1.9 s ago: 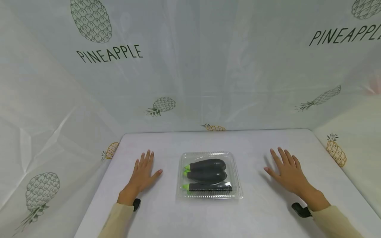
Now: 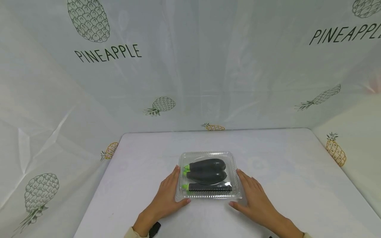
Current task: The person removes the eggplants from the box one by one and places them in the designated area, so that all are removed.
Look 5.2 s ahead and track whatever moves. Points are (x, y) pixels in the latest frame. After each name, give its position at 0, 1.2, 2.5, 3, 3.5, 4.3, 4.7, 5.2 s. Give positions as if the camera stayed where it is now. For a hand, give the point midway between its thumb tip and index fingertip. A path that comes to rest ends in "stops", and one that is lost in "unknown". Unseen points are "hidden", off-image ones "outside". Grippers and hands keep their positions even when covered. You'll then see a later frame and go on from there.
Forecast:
clear plastic clamshell box: (209, 177) (210, 175) (211, 172) stops
left hand: (185, 185) (186, 185) (186, 181) (184, 180) (184, 181) (185, 181) (186, 179) (182, 173)
right hand: (235, 189) (235, 186) (237, 183) (237, 183) (237, 183) (243, 182) (244, 178) (245, 163)

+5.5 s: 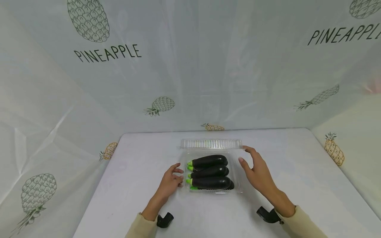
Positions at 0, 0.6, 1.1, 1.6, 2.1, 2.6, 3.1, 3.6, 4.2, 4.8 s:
clear plastic clamshell box: (211, 168) (211, 168) (212, 172) (212, 175) (213, 178) stops
dark eggplant with green stem: (209, 161) (209, 161) (209, 161) (209, 161) (209, 161) (209, 161) (209, 161) (209, 161) (210, 178) (212, 172)
left hand: (182, 172) (183, 177) (182, 183) (182, 187) (182, 190) (184, 187) stops
right hand: (244, 155) (241, 144) (237, 144) (235, 149) (235, 153) (234, 158) (228, 161) (223, 177) (223, 178) (228, 171)

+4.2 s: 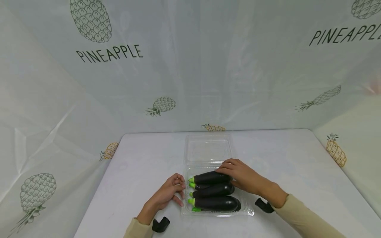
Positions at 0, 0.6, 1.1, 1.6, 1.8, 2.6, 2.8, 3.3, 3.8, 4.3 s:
dark eggplant with green stem: (211, 178) (214, 171) (228, 158) (247, 147) (253, 145) (257, 144) (256, 144) stops
right hand: (225, 179) (229, 172) (244, 160) (263, 151) (268, 149) (271, 147) (269, 147) (268, 148) (268, 148) (253, 155)

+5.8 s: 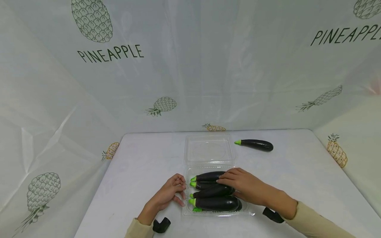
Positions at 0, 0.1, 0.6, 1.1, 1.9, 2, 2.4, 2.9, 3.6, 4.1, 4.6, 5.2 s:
dark eggplant with green stem: (213, 191) (213, 191) (213, 191) (216, 184) (238, 163) (242, 162) (256, 155) (261, 154) (257, 153) stops
right hand: (227, 190) (227, 191) (225, 190) (231, 182) (256, 166) (259, 164) (273, 159) (277, 158) (272, 157) (267, 160) (241, 180) (233, 203)

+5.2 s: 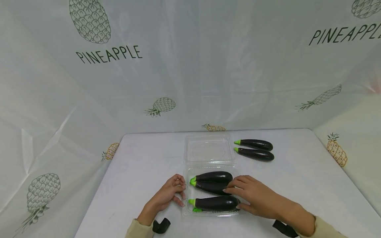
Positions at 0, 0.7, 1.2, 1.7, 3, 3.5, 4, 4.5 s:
dark eggplant with green stem: (215, 203) (215, 203) (217, 195) (233, 173) (259, 159) (260, 162) (258, 163) (256, 162)
right hand: (232, 203) (228, 207) (232, 196) (250, 177) (276, 167) (276, 169) (273, 168) (271, 169)

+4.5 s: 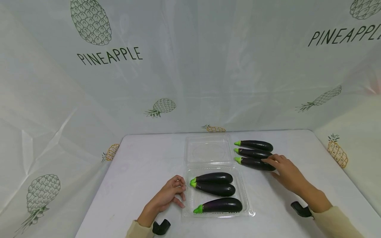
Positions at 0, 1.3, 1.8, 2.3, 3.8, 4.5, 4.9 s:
purple eggplant with green stem: (220, 206) (220, 206) (220, 206) (220, 205) (224, 199) (242, 176) (256, 168)
right hand: (271, 170) (235, 206) (234, 209) (235, 209) (240, 198) (260, 179) (275, 173)

